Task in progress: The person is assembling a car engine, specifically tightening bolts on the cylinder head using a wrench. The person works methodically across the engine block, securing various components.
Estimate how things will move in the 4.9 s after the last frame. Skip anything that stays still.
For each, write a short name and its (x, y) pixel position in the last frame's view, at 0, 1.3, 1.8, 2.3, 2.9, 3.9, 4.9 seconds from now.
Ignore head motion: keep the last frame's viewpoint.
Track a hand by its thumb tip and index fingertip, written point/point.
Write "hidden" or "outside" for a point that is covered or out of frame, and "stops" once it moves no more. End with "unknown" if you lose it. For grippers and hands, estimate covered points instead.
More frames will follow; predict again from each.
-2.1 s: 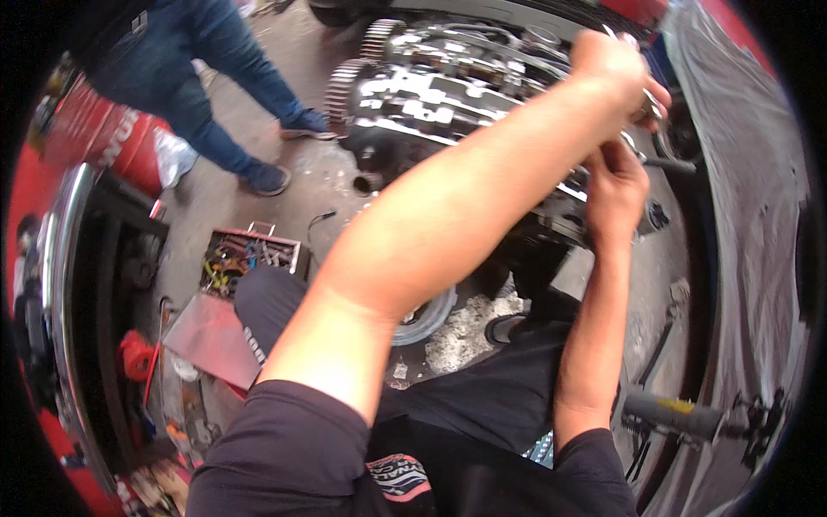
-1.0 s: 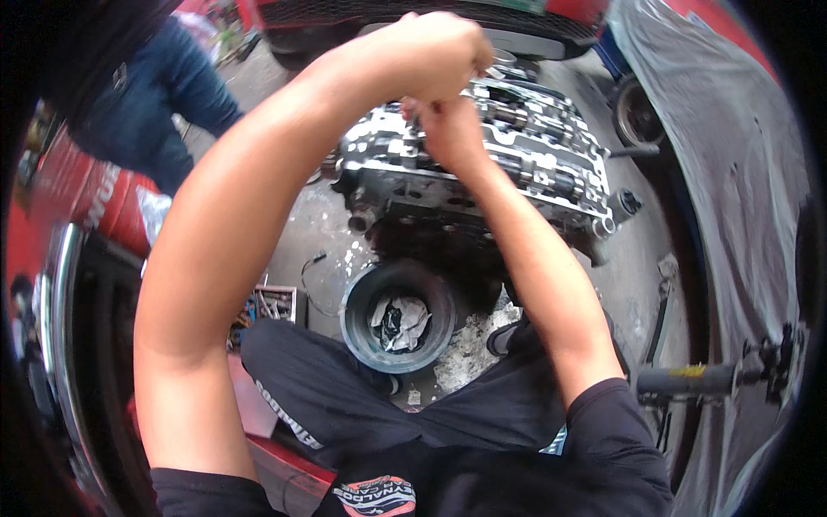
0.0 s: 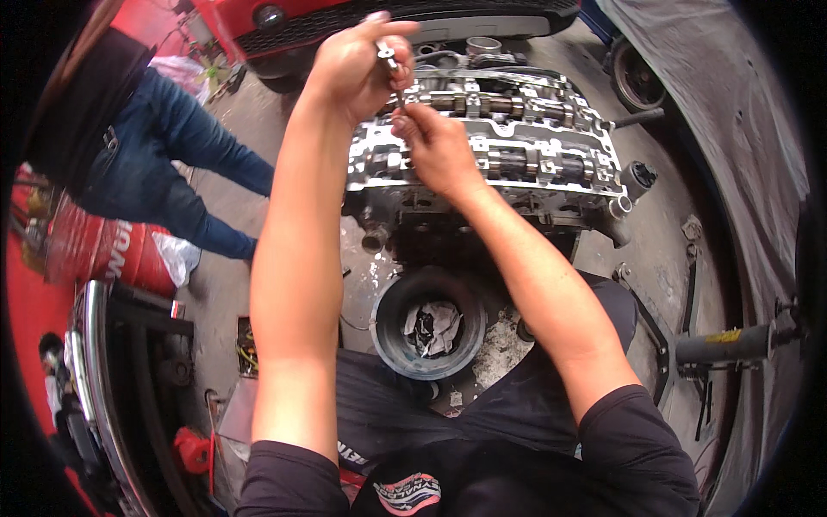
metal T-handle socket wrench: (397, 88) (388, 110) (409, 85) (394, 104) (386, 116) (494, 74) (549, 92)
left hand: (384, 18)/(420, 29) (405, 32)/(425, 43) (425, 68)/(435, 58) (424, 67)/(440, 57) (412, 58)/(387, 35) (531, 33)/(525, 37) (541, 83)/(529, 61)
right hand: (401, 120)/(400, 114) (399, 149)/(395, 141) (392, 149)/(389, 140) (385, 148)/(387, 140) (383, 148)/(385, 138) (500, 112)/(485, 98) (533, 117)/(525, 115)

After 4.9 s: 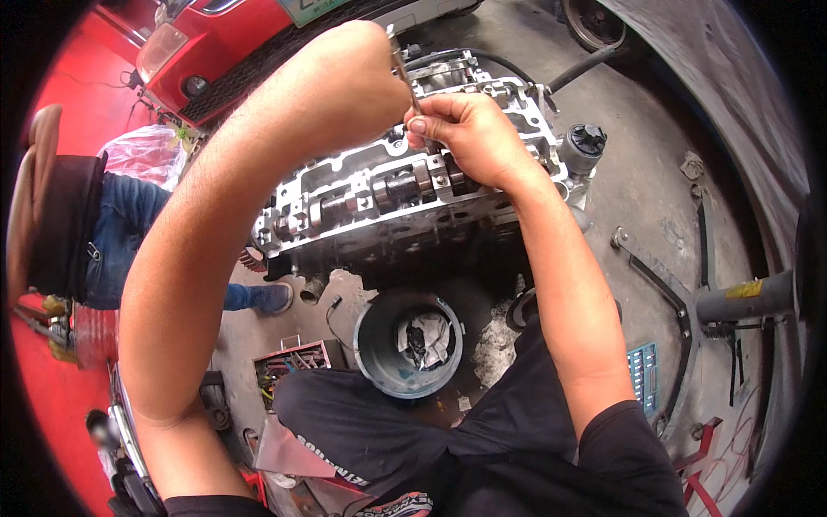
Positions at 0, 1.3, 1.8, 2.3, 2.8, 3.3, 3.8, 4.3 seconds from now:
metal T-handle socket wrench: (411, 93) (425, 101) (419, 88) (450, 119) (449, 125) (448, 118) (448, 121) (433, 129)
left hand: (380, 95)/(366, 73) (399, 325)/(383, 287) (406, 351)/(406, 337) (400, 359)/(401, 345) (394, 361)/(396, 342) (389, 366)/(393, 351) (398, 366)/(397, 351) (316, 200)/(276, 143)
right hand: (406, 127)/(405, 126) (396, 47)/(417, 40) (428, 37)/(408, 37) (480, 75)/(437, 86) (435, 90)/(447, 76) (423, 80)/(457, 70) (427, 77)/(417, 68) (409, 97)/(399, 84)

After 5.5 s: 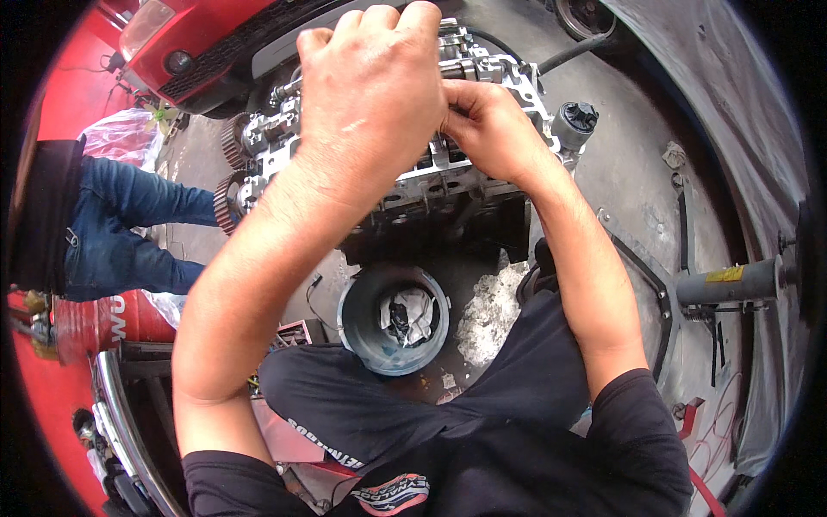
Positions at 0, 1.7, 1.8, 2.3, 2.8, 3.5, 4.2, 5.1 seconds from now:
metal T-handle socket wrench: (443, 110) (516, 45) (511, 52) (531, 40) (539, 37) (523, 80) (533, 65) (529, 58)
left hand: (450, 43)/(433, 18) (544, 25)/(527, 13) (576, 49)/(561, 42) (626, 112)/(622, 74) (588, 42)/(485, 1) (538, 39)/(507, 38) (494, 48)/(498, 38) outside
right hand: (425, 117)/(422, 111) (486, 79)/(487, 79) (489, 80)/(491, 79) (513, 76)/(515, 59) (498, 77)/(502, 71) (497, 77)/(498, 81) (505, 105)/(513, 102) (510, 97)/(516, 94)

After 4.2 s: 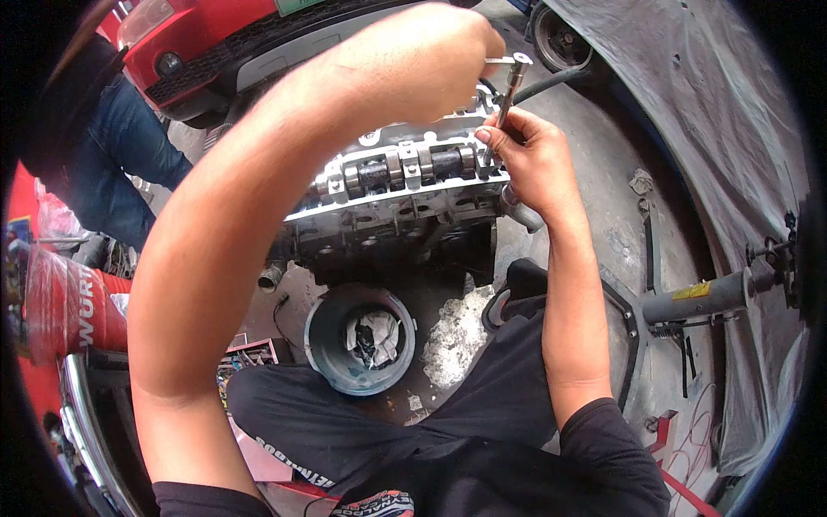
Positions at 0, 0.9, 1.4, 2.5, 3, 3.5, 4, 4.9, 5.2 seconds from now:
metal T-handle socket wrench: (509, 96) (506, 89) (511, 105) (496, 95) (533, 69) (442, 79) (342, 106) (319, 94) (313, 103)
left hand: (475, 78)/(479, 69) (436, 18)/(473, 22) (547, 63)/(547, 81) (511, 49)/(503, 47) (556, 68)/(563, 69) (431, 35)/(432, 20) (347, 64)/(352, 67) (287, 42)/(317, 46) (308, 70)/(310, 69)
right hand: (480, 133)/(487, 130) (485, 125)/(490, 123) (482, 131)/(494, 130) (469, 104)/(471, 99) (498, 109)/(501, 101) (392, 110)/(394, 103) (326, 128)/(333, 121) (320, 139)/(325, 132) (319, 143)/(324, 139)

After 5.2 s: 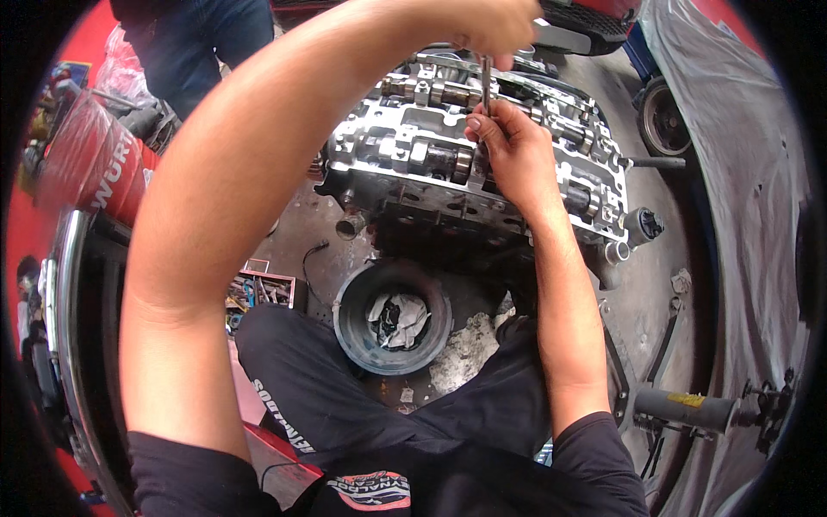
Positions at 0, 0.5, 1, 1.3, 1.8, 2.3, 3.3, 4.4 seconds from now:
metal T-handle socket wrench: (487, 80) (520, 102) (557, 130) (570, 118) (595, 124) (529, 78) (533, 88) (532, 103)
left hand: (505, 49)/(504, 49) (547, 67)/(569, 49) (544, 120)/(558, 107) (553, 111)/(579, 97) (566, 128)/(587, 90) (497, 63)/(459, 4) (530, 57)/(545, 96) (527, 137)/(535, 136)
right hand: (471, 119)/(473, 117) (498, 122)/(490, 115) (491, 149)/(492, 146) (547, 147)/(565, 106) (595, 122)/(605, 99) (574, 103)/(559, 64) (570, 102)/(572, 88) (525, 80)/(567, 92)

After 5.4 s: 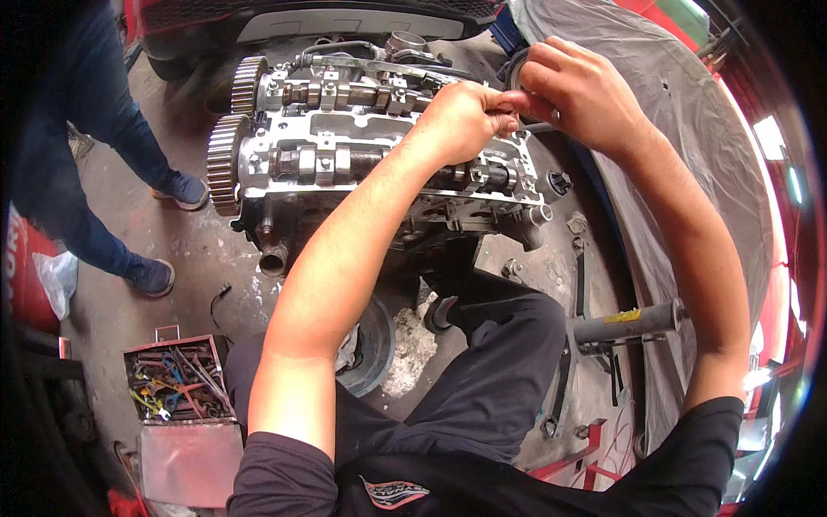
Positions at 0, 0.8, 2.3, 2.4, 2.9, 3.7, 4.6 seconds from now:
metal T-handle socket wrench: (527, 114) (518, 115) (529, 129) (530, 130) (538, 125) (529, 132) (366, 66)
left hand: (514, 128)/(516, 115) (505, 133)/(502, 124) (515, 157)/(510, 138) (516, 160)/(513, 142) (511, 158)/(511, 145) (515, 163)/(514, 148) (378, 94)/(367, 86)
right hand: (519, 101)/(533, 84) (519, 56)/(544, 66) (560, 113)/(543, 83) (562, 109)/(541, 78) (559, 78)/(522, 62) (512, 96)/(558, 104) (384, 41)/(397, 31)

